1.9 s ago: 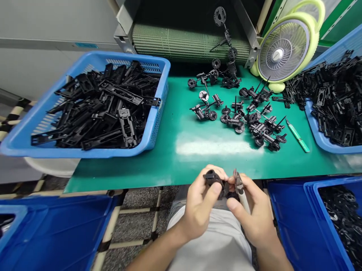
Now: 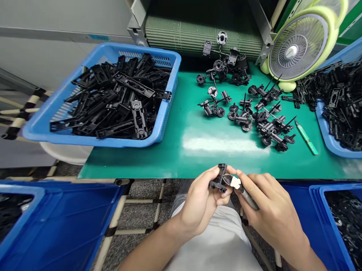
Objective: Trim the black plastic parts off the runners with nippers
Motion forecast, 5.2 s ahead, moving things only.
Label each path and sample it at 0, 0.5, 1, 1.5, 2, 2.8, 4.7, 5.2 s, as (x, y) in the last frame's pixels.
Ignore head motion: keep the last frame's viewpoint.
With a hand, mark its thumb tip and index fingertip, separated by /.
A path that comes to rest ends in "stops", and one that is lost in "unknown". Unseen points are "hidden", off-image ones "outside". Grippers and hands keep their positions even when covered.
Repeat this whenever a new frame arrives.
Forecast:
grey-handled nippers: (240, 187) (251, 155) (252, 154) (259, 145) (260, 148) (259, 148) hidden hidden
black plastic bracket part: (220, 178) (145, 193) hidden hidden hidden hidden hidden hidden
black runner with discs and brackets: (214, 101) (214, 101) (214, 101) (212, 97) (207, 97) (217, 144) hidden (205, 143)
left hand: (224, 168)/(233, 175) (140, 186)/(149, 176) outside (212, 99)/(204, 96) (209, 104)/(200, 100) (211, 136)/(206, 138) unknown
right hand: (244, 190)/(235, 173) (257, 155)/(257, 146) (253, 156)/(254, 148) (259, 149)/(255, 142) stops

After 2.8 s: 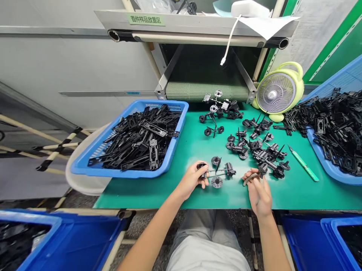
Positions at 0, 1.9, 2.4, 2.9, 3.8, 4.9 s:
grey-handled nippers: (256, 176) hidden hidden (241, 190) (219, 209) (250, 184)
black runner with discs and brackets: (217, 173) hidden (208, 171) (193, 176) (196, 169) (196, 169)
black plastic bracket part: (202, 169) hidden hidden (184, 205) (201, 208) (208, 190)
black plastic bracket part: (230, 170) hidden hidden hidden hidden (216, 174)

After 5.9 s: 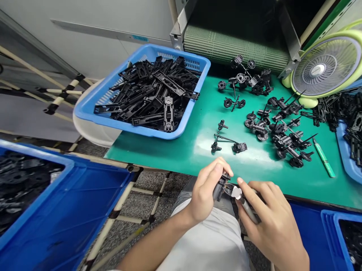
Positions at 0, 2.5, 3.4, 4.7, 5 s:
grey-handled nippers: (240, 197) (271, 163) (244, 191) (241, 177) (233, 152)
black runner with discs and brackets: (220, 138) (220, 138) (254, 167) (245, 165) (235, 143)
black plastic disc part: (215, 148) hidden (233, 168) (231, 163) (223, 144)
black plastic disc part: (222, 125) (222, 125) (274, 165) (257, 161) (247, 143)
left hand: (221, 163)/(230, 180) (220, 158)/(215, 138) (229, 149)/(230, 167) (225, 146)/(228, 161) (215, 131)/(220, 143)
right hand: (244, 200)/(237, 182) (275, 164)/(276, 157) (236, 194)/(231, 189) (230, 183)/(235, 186) (228, 160)/(230, 162)

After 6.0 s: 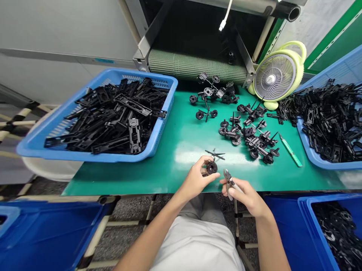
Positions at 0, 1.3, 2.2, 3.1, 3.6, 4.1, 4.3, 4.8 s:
grey-handled nippers: (232, 183) (224, 189) (212, 161) (249, 156) (249, 161) (245, 165) (244, 166) (245, 163)
black runner with discs and brackets: (214, 156) (225, 172) (212, 141) (212, 141) (212, 141) (154, 197) outside hidden
black plastic disc part: (211, 168) (208, 180) (196, 156) hidden hidden hidden hidden hidden
left hand: (218, 174)/(215, 163) (209, 182)/(216, 170) (197, 156)/(200, 154) outside/(361, 189) (208, 154)/(204, 149) (158, 194)/(163, 193) outside/(8, 194) (115, 186)/(125, 175)
right hand: (227, 188)/(222, 188) (217, 195)/(219, 200) (209, 170)/(210, 172) (250, 154)/(242, 153) (254, 160)/(248, 154) unknown

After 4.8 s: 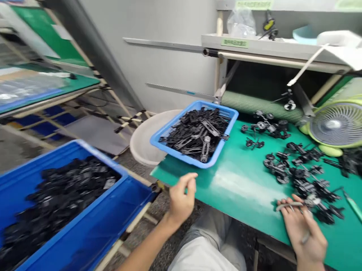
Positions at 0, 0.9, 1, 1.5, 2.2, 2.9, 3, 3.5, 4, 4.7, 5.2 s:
grey-handled nippers: (297, 205) (302, 203) (301, 204) (302, 204) (284, 237) (280, 243) (280, 244) (303, 247) (278, 237) (283, 235) (302, 219)
black runner with two discs: (255, 145) (266, 179) (263, 178) (262, 174) (262, 174) (262, 174) (262, 174) (262, 174) (262, 174) (262, 174) (258, 175)
black plastic disc part: hidden (255, 182) (252, 182) (256, 191) (263, 212) (259, 219) (258, 219) (251, 208) (260, 217) (261, 209) hidden
black plastic disc part: hidden (282, 179) (275, 175) (266, 170) (266, 170) (266, 170) (266, 170) (266, 170) (266, 170) (266, 170) (256, 170)
left hand: (190, 180)/(194, 174) (260, 168)/(255, 176) (259, 172)/(253, 180) (241, 168)/(237, 176) (270, 190)/(266, 212) (261, 198)/(266, 221) (260, 198)/(266, 222) (251, 191)/(256, 209) (263, 197)/(264, 219) (262, 189)/(262, 209) (271, 172)/(264, 169)
right hand: (306, 209)/(296, 198) (309, 206)/(301, 196) (309, 206)/(300, 196) (308, 205)/(300, 196) (276, 239)/(278, 213) (280, 248)/(273, 221) (282, 249)/(274, 223) (290, 246)/(289, 217) (282, 245)/(276, 214) (284, 237)/(277, 215) (292, 216)/(290, 208)

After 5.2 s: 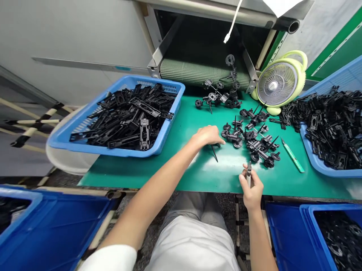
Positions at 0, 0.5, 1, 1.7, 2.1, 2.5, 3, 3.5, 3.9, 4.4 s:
grey-handled nippers: (249, 175) (244, 178) (221, 190) (226, 200) (222, 200) (223, 198) (222, 186) (217, 157) (251, 157) hidden
black runner with two discs: (214, 149) (205, 156) (216, 169) (225, 174) (224, 181) (225, 183) (225, 177) (225, 133) stops
black plastic disc part: hidden hidden hidden hidden hidden hidden hidden (192, 161) (231, 169) hidden
black plastic disc part: (206, 146) (198, 149) (206, 171) (209, 184) (203, 183) (206, 183) (206, 179) (193, 152) (233, 161) hidden
left hand: (224, 143)/(218, 142) (204, 147)/(202, 142) (206, 168)/(213, 165) (210, 189)/(213, 176) (201, 187)/(208, 176) (204, 185)/(211, 178) (204, 179)/(210, 172) (192, 152)/(197, 148) (237, 149)/(239, 159) (296, 166)/(293, 154)
right hand: (241, 175)/(241, 169) (235, 181)/(236, 172) (213, 193)/(211, 181) (216, 205)/(211, 191) (214, 208)/(213, 207) (213, 202)/(215, 207) (213, 194)/(214, 197) (213, 164)/(217, 168) (250, 152)/(245, 152) unknown

